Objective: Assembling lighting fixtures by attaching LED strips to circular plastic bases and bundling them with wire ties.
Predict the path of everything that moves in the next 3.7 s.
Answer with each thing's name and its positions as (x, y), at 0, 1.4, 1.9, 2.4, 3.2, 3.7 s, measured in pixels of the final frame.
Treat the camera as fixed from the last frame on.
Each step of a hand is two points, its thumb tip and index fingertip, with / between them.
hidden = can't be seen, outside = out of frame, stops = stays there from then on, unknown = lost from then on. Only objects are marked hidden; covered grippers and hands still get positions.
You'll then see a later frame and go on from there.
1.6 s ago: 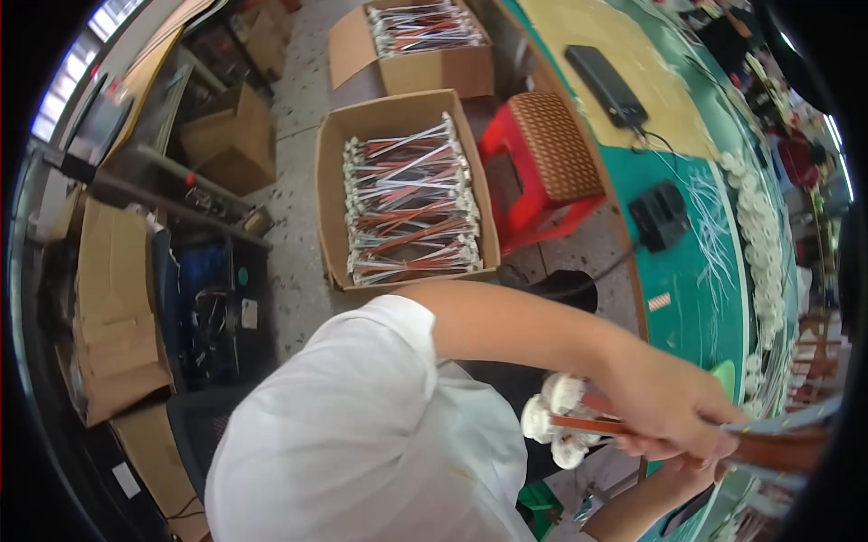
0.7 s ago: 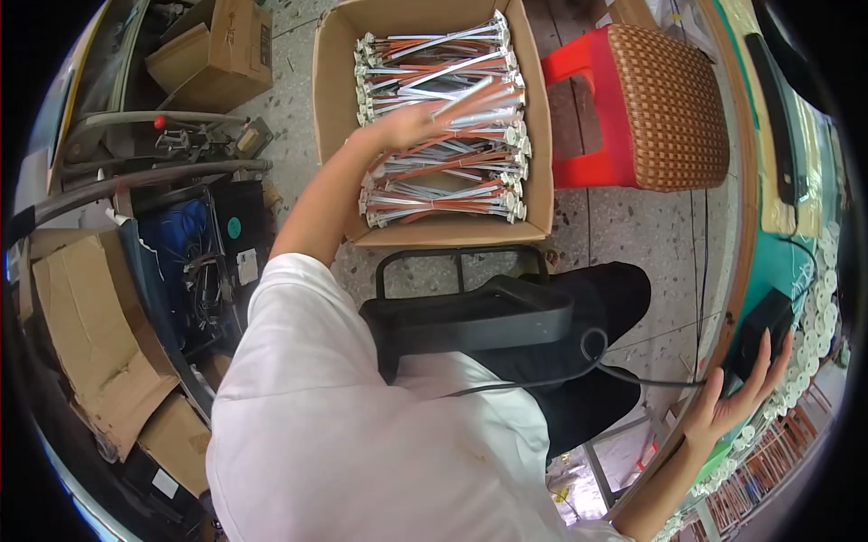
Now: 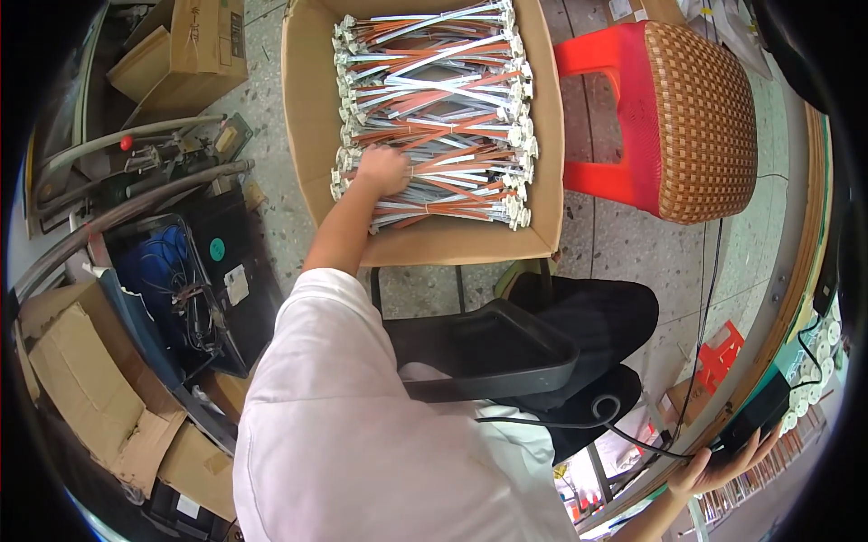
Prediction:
bundle of LED strips with white bases: (431, 165) (442, 133) (439, 147) (436, 150) (437, 156) hidden
left hand: (406, 179)/(402, 170) (440, 144)/(442, 123) (453, 177)/(454, 149) (445, 176)/(454, 160) (437, 175)/(444, 144) (731, 416)/(776, 417)
right hand: (719, 452)/(769, 426) (711, 460)/(765, 433) (710, 445)/(764, 425) (709, 444)/(763, 423) (689, 431)/(739, 414) (720, 426)/(755, 421)

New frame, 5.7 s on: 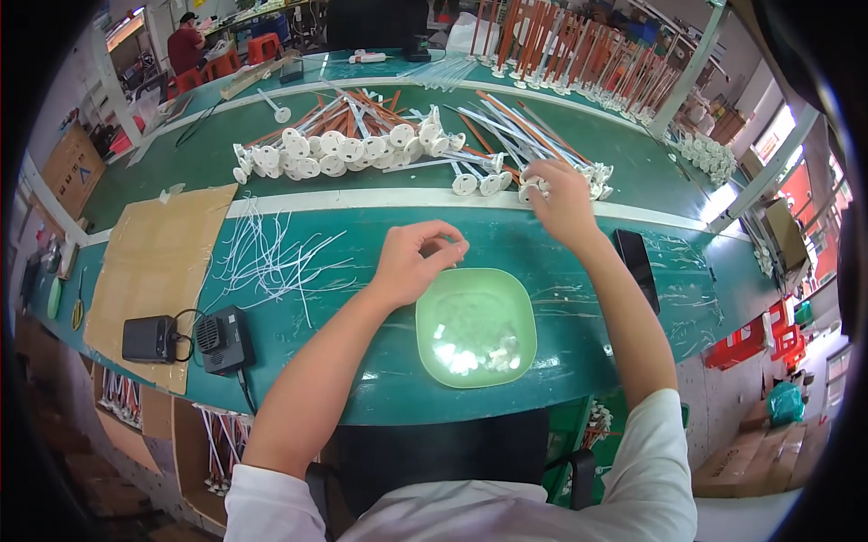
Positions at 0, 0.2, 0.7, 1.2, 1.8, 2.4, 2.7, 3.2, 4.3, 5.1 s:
LED strip with round white base: hidden (492, 143) (513, 139) (599, 158) (405, 212) (465, 192) (470, 201) (445, 201) (449, 204) (456, 203)
left hand: (462, 252)/(462, 246) (454, 238)/(454, 234) (458, 238)/(456, 238) (473, 246)/(467, 211) (475, 290)/(505, 238) (485, 288)/(500, 239) (491, 274)/(506, 241) (482, 251)/(484, 238) (491, 272)/(495, 239) (492, 284)/(493, 221)
right hand: (538, 190)/(533, 176) (480, 156)/(470, 143) (515, 168)/(507, 155) (628, 186)/(624, 188) (486, 294)/(502, 257) (507, 279)/(506, 265) (504, 270)/(507, 257) (508, 268)/(508, 257) (514, 267)/(527, 252) (537, 265)/(533, 258)

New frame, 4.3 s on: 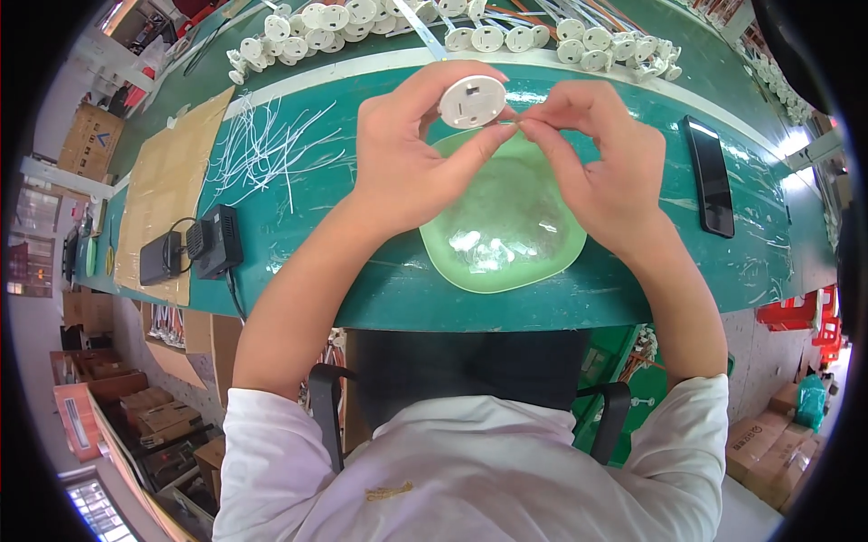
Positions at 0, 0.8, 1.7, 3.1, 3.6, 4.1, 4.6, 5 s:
LED strip with round white base: (425, 34) (390, 4) (310, 95) (172, 170) stops
LED strip with round white base: hidden hidden hidden hidden hidden (614, 9) (630, 4) outside
left hand: (505, 128)/(505, 80) (482, 130)/(475, 35) (514, 147)/(528, 84) (191, 188)/(184, 170) (460, 69)/(459, 66) (450, 79)/(453, 84) (513, 118)/(524, 74) (505, 113)/(539, 103)
right hand: (541, 124)/(557, 101) (569, 116)/(562, 106) (545, 150)/(539, 134) (530, 125)/(528, 117) (588, 73)/(583, 68) (635, 31)/(638, 28) (626, 14)/(603, 32) (538, 125)/(549, 82)

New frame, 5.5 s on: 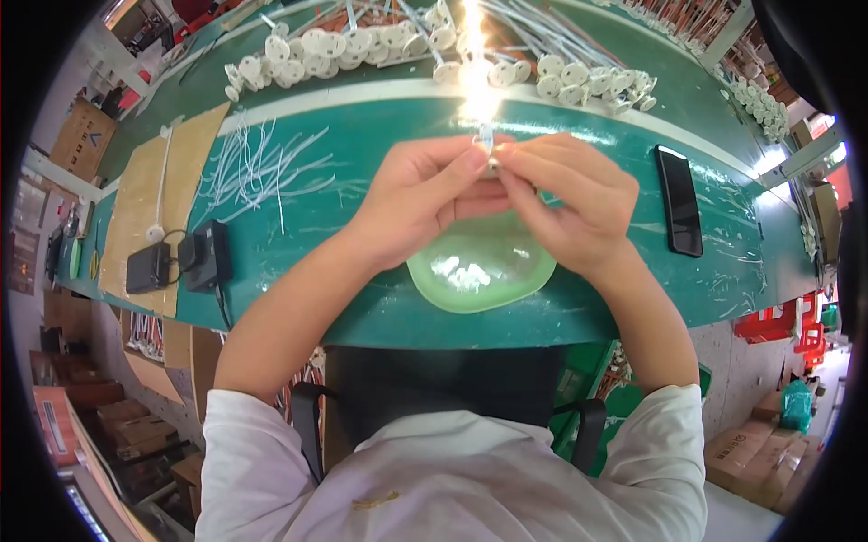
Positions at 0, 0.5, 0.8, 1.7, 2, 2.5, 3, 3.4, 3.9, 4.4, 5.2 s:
LED strip with round white base: (477, 79) (405, 70) (429, 82) (389, 86) (393, 82) (398, 78) (398, 96) (387, 111) (292, 33) (159, 175) (164, 177)
left hand: (480, 148)/(519, 145) (455, 117)/(463, 82) (474, 134)/(495, 130) (480, 163)/(480, 123) (482, 167)/(481, 126) (479, 162)/(477, 127) (474, 155)/(491, 95) (477, 164)/(496, 113) (409, 99)/(407, 81) (177, 200)/(176, 184) (443, 125)/(402, 149)
right hand: (516, 166)/(513, 150) (536, 203)/(524, 188) (533, 227)/(523, 216) (508, 168)/(496, 164) (504, 164)/(494, 157) (510, 163)/(506, 153) (512, 168)/(513, 159) (496, 176)/(494, 163) (514, 167)/(514, 156) (489, 172)/(496, 173) (609, 75)/(611, 71)

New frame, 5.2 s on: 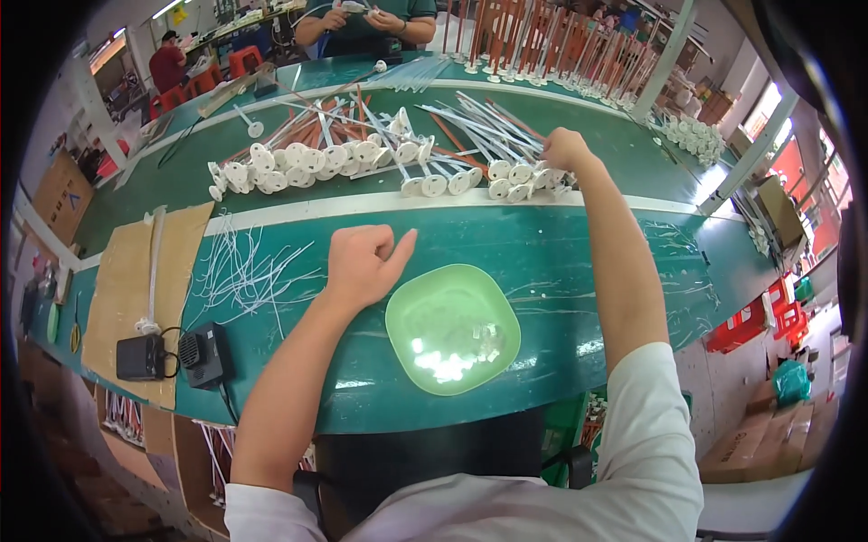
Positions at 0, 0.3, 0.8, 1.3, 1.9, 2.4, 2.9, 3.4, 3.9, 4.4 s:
LED strip with round white base: (529, 138) (527, 126) (575, 105) (600, 145) (407, 186) (420, 199) (424, 226) (405, 229) (406, 235) (422, 237)
left hand: (415, 236)/(381, 259) (412, 237)/(380, 256) (416, 241)/(386, 259) (451, 261)/(451, 227) (455, 279)/(461, 236) (456, 290)/(466, 259) (456, 276)/(460, 247) (449, 262)/(441, 247) (450, 262)/(443, 248) (458, 275)/(450, 253)
right hand: (549, 159)/(551, 153) (545, 160)/(551, 154) (570, 152)/(580, 141) (570, 159)/(567, 163) (459, 281)/(459, 261) (464, 286)/(461, 272) (459, 272)/(459, 260) (468, 336)/(460, 329) (462, 324)/(455, 318) (463, 268)/(447, 272)

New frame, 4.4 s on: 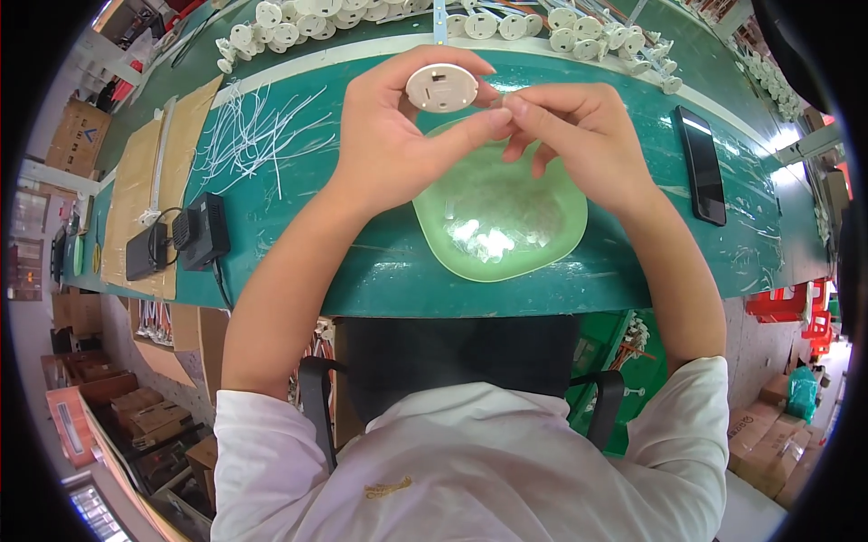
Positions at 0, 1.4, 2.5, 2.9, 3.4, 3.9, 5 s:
LED strip with round white base: (439, 23) (358, 63) (350, 64) (320, 50) (157, 173) (167, 134) (167, 134)
LED strip with round white base: (636, 14) (636, 14) (636, 14) (636, 14) (636, 14) (636, 14) outside
left hand: (503, 110)/(493, 80) (490, 116)/(499, 42) (488, 121)/(498, 52) (489, 79)/(485, 29) (164, 177)/(167, 161) (343, 20)/(331, 7) (457, 77)/(455, 78)
right hand: (511, 106)/(490, 113) (535, 108)/(534, 94) (529, 113)/(529, 97) (525, 91)/(527, 67) (534, 93)/(553, 103) (547, 61)/(561, 60) (682, 6)/(685, 14)

